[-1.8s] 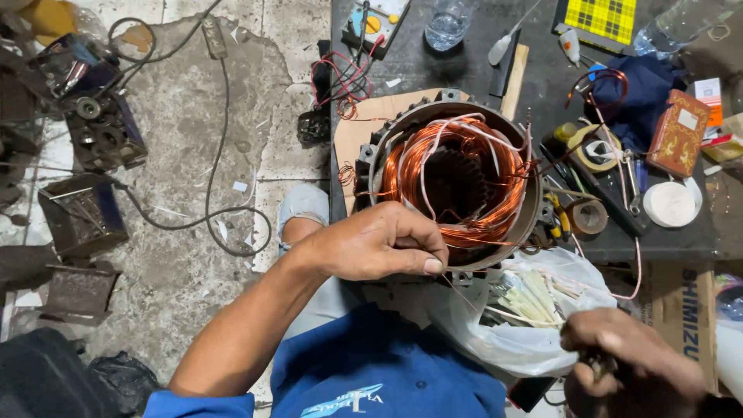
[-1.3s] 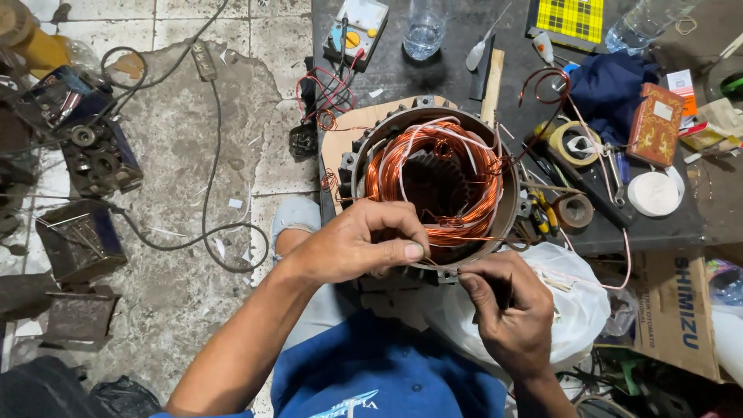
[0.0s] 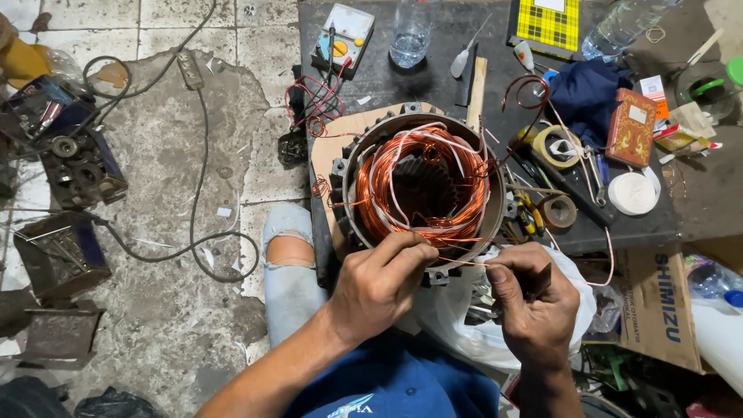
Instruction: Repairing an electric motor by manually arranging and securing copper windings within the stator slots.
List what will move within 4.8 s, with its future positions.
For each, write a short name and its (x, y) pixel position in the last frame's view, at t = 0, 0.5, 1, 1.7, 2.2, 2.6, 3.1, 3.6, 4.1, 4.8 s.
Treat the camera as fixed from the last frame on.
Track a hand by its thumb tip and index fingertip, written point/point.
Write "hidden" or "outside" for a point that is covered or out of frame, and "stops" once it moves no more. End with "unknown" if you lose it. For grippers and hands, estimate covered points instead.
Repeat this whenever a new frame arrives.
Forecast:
red-handled cutting tool: (518, 290) (487, 325) (447, 283) (468, 336) (454, 296) (445, 289) (499, 324) (440, 295) (531, 337) (511, 331)
copper wire lead: (460, 262) (466, 248) (461, 252) (461, 257) (462, 276) (451, 276) (450, 282) (449, 295) (456, 284) (458, 272)
left hand: (422, 261)/(430, 246) (440, 257)/(440, 248) (443, 261)/(438, 256) (442, 265)/(437, 255) (426, 267)/(430, 267) (414, 268)/(422, 269) (415, 269)/(420, 270) (409, 277)/(416, 279) (422, 269)/(421, 274) (421, 268)/(422, 268)
right hand: (491, 271)/(492, 271) (539, 291)/(497, 241) (446, 281)/(448, 251) (478, 281)/(469, 259) (440, 297)/(455, 261) (423, 293)/(448, 265) (482, 314)/(501, 297) (414, 292)/(434, 274) (509, 324)/(509, 315) (566, 311)/(586, 300)

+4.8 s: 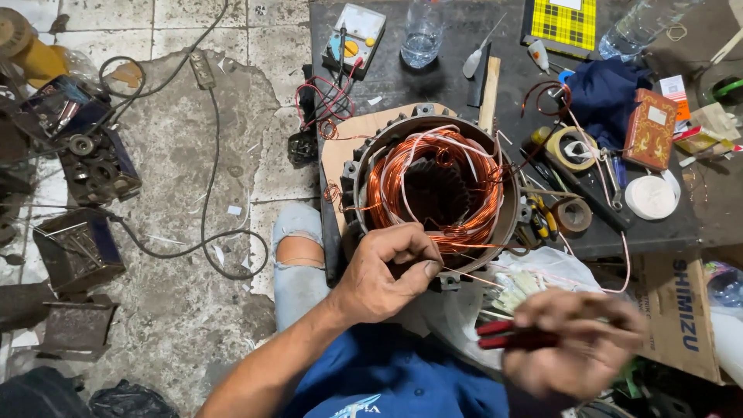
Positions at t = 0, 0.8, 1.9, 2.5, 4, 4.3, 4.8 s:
red-handled cutting tool: (522, 336) (549, 332) (485, 327) (453, 289) (454, 291) (516, 336) (450, 282)
right hand: (579, 316)/(600, 305) (627, 299)/(620, 277) (484, 337)/(460, 286) (436, 292)/(456, 269) (437, 290)/(459, 260) (542, 318)/(563, 296) (436, 280)/(451, 257)

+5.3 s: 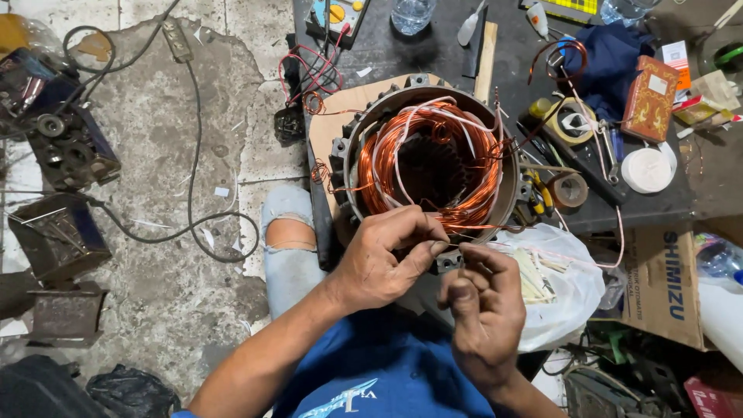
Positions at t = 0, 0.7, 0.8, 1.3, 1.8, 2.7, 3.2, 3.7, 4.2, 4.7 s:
red-handled cutting tool: (460, 279) (515, 298) (517, 302) (495, 312) (485, 303) (558, 324) (483, 283) (580, 327) (450, 281) (530, 331)
copper wire lead: (471, 245) (473, 253) (472, 255) (470, 267) (472, 279) (468, 276) (465, 290) (466, 280) stops
left hand: (436, 247)/(439, 244) (439, 251)/(444, 248) (441, 251)/(444, 251) (438, 252)/(441, 254) (436, 255)/(442, 257) stops
right hand: (458, 281)/(465, 247) (494, 269)/(521, 251) (504, 269)/(515, 260) (456, 276)/(480, 275) (462, 303)/(472, 244) (556, 359)/(571, 338) (427, 283)/(453, 263) (574, 373)/(660, 356) (429, 276)/(462, 253) (592, 391)/(561, 360)

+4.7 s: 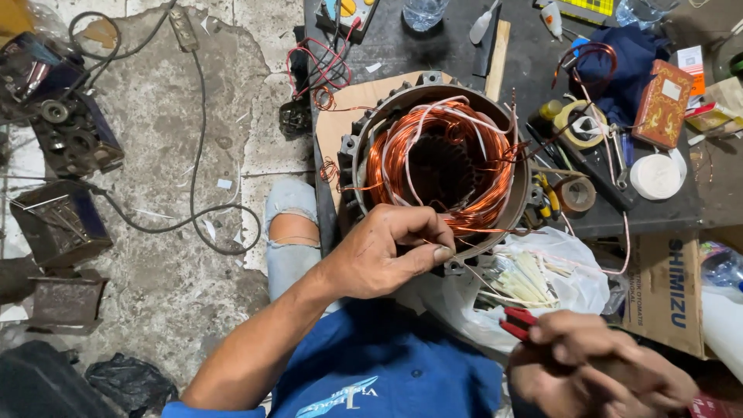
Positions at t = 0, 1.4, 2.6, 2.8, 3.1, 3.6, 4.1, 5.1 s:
red-handled cutting tool: (536, 332) (480, 328) (452, 276) (533, 333) (509, 296) (543, 318) (450, 276) (515, 337)
right hand: (599, 393)/(567, 362) (460, 310)/(465, 275) (435, 280)/(462, 256) (532, 331)/(545, 318) (441, 303)/(471, 271) (536, 369)/(583, 349) (430, 277)/(464, 256) (513, 343)/(574, 293)

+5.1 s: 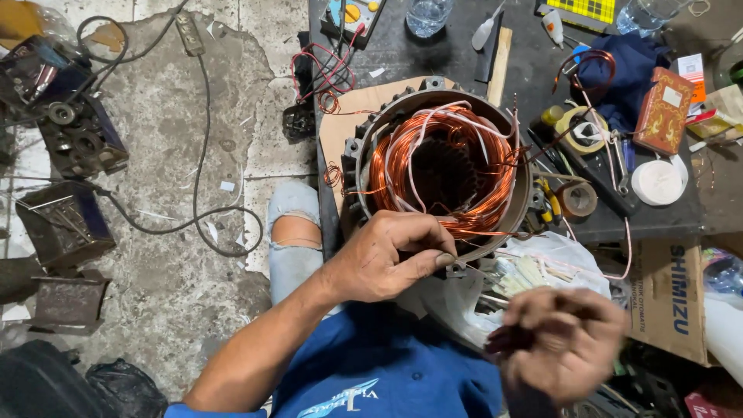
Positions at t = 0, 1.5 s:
red-handled cutting tool: (517, 339) (471, 295)
right hand: (515, 345)/(575, 296) (448, 297)/(473, 257)

